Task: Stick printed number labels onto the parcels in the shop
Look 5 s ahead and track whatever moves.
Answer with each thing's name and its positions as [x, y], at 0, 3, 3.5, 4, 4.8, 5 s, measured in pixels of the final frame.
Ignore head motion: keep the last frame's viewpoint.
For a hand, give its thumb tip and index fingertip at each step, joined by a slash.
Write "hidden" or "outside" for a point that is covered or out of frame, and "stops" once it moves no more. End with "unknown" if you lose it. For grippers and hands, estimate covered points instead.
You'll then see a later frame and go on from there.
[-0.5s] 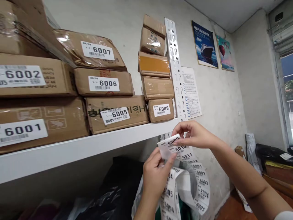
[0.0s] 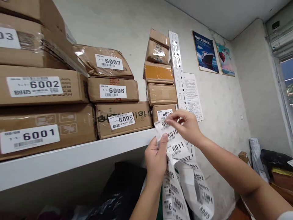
strip of number labels: [181, 168] hidden hidden [177, 166] [174, 142] [179, 148]
number label 6009: [163, 125] [163, 95] stops
number label 6010: [171, 135] [171, 91] [162, 73] stops
number label 6011: [177, 148] hidden hidden [168, 147] [166, 106] [163, 52]
number label 6012: [184, 159] hidden hidden hidden [173, 119] [181, 126]
number label 6001: [192, 167] hidden hidden hidden [178, 131] [182, 139]
number label 6002: [198, 177] hidden hidden hidden [183, 143] [184, 153]
right hand: [166, 118]/[168, 120] [180, 96]/[179, 93] [161, 72]/[160, 62] [165, 159]/[159, 147] [169, 99]/[170, 100] [167, 52]/[166, 53]

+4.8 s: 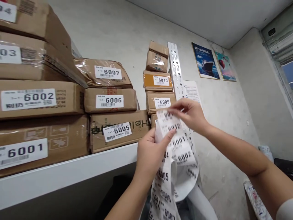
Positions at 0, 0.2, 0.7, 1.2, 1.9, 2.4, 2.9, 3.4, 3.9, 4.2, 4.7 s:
strip of number labels: [174, 156] [179, 163] [171, 165] [168, 151] [162, 153] [166, 147] [158, 158] [157, 161] [214, 174] [251, 195] outside
small cardboard box: [158, 48] [158, 48] [158, 48] [158, 48] [158, 48] [158, 48] [158, 48] [162, 34] [219, 119] [246, 146] [264, 166]
number label 6011: [165, 115] [161, 60] [159, 62] [161, 62] [161, 62] [161, 62] [161, 62] [161, 62] [161, 62] [161, 62] hidden
number label 6012: [172, 128] [181, 136] [172, 137] [165, 117] [161, 118] [160, 56] [157, 50] [166, 31] [234, 118] [256, 148] [276, 173]
number label 6001: [178, 142] [183, 151] [173, 154] [169, 133] [166, 132] [167, 117] [161, 129] [162, 132] [223, 159] hidden hidden
number label 6002: [184, 157] [185, 170] [175, 175] [171, 149] [170, 146] [168, 133] [160, 148] [160, 151] [220, 173] [257, 183] [284, 205]
number label 6003: hidden hidden hidden hidden hidden [169, 150] [158, 168] [156, 172] [218, 186] [258, 197] outside
left hand: [175, 130]/[170, 134] [180, 140]/[179, 142] [169, 143]/[166, 145] [159, 122]/[157, 122] [158, 121]/[157, 121] [159, 132]/[153, 147] [147, 148]/[145, 161] [148, 150]/[146, 161] [207, 141]/[192, 116] [235, 156]/[229, 138] [253, 172]/[244, 152]
right hand: [167, 107]/[169, 107] [165, 60]/[164, 61] [161, 63]/[160, 57] [156, 128]/[157, 118] [158, 119]/[161, 115] [163, 56]/[163, 57] [161, 47]/[162, 44] [153, 37]/[171, 27] [213, 131]/[237, 108] [246, 158]/[269, 132] [281, 186]/[289, 152]

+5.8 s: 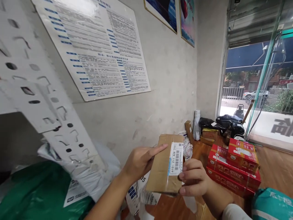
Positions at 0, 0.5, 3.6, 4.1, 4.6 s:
strip of number labels: [143, 194] [158, 193] hidden hidden outside
small cardboard box: [167, 164] [171, 157] hidden hidden hidden
left hand: [157, 153]/[168, 146] [160, 165]/[167, 149] unknown
right hand: [182, 190]/[180, 197] [177, 171]/[181, 145] unknown

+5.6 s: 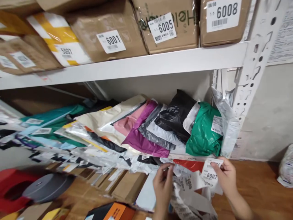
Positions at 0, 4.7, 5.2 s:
strip of number labels: [195, 186] [155, 154] [151, 157]
pink mailer bag: [128, 122] [132, 128] [136, 127]
left hand: [171, 166]/[171, 167] [120, 136]/[107, 136] [126, 135]/[123, 132]
right hand: [209, 164]/[211, 166] [154, 150]/[158, 155] unknown

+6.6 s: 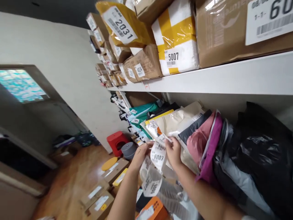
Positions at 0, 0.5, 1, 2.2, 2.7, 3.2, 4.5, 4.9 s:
strip of number labels: [157, 168] [157, 151] [154, 148] [175, 152] [176, 156] [170, 165] [172, 164] [167, 161]
number label 6002: hidden [159, 135] [158, 134] [180, 135] [181, 133] stops
number label 6003: [158, 157] [156, 144] [155, 142] [179, 143] [181, 143] [175, 157] [197, 139] [190, 143]
pink mailer bag: [200, 139] [198, 140] [200, 142] hidden hidden [209, 138] stops
magenta mailer bag: [212, 147] [209, 147] [212, 150] hidden hidden [221, 154] [219, 147] [221, 149]
dark navy mailer bag: [194, 126] [194, 128] [195, 131] hidden hidden [201, 128] [197, 125] [197, 125]
left hand: [151, 142]/[156, 146] [161, 129]/[158, 134] [159, 134]/[151, 140] [181, 135]/[180, 139] [181, 144]/[178, 148] [171, 153]/[171, 157] unknown
right hand: [165, 139]/[163, 141] [162, 127]/[163, 126] [165, 125]/[164, 123] unknown

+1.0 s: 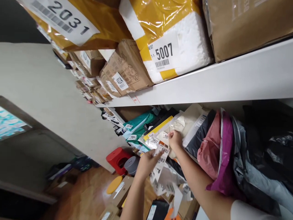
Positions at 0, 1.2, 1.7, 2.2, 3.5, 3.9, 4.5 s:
strip of number labels: [161, 168] [187, 167] [190, 172] [187, 188] [190, 192] [182, 185] [204, 169]
number label 6002: [163, 150] [189, 145] [190, 144] stops
number label 6003: [161, 160] [189, 154] [192, 154] [189, 175] [212, 150] [203, 154] [207, 153]
pink mailer bag: [211, 147] hidden hidden [226, 145] [227, 141] [226, 143] [227, 143]
magenta mailer bag: [226, 153] hidden hidden [248, 165] [244, 157] [246, 159] [248, 160]
dark navy mailer bag: [201, 134] hidden hidden [211, 133] [206, 131] stops
left hand: [164, 150]/[156, 158] [189, 145]/[189, 150] [192, 156]/[189, 161] [184, 173]/[185, 177] unknown

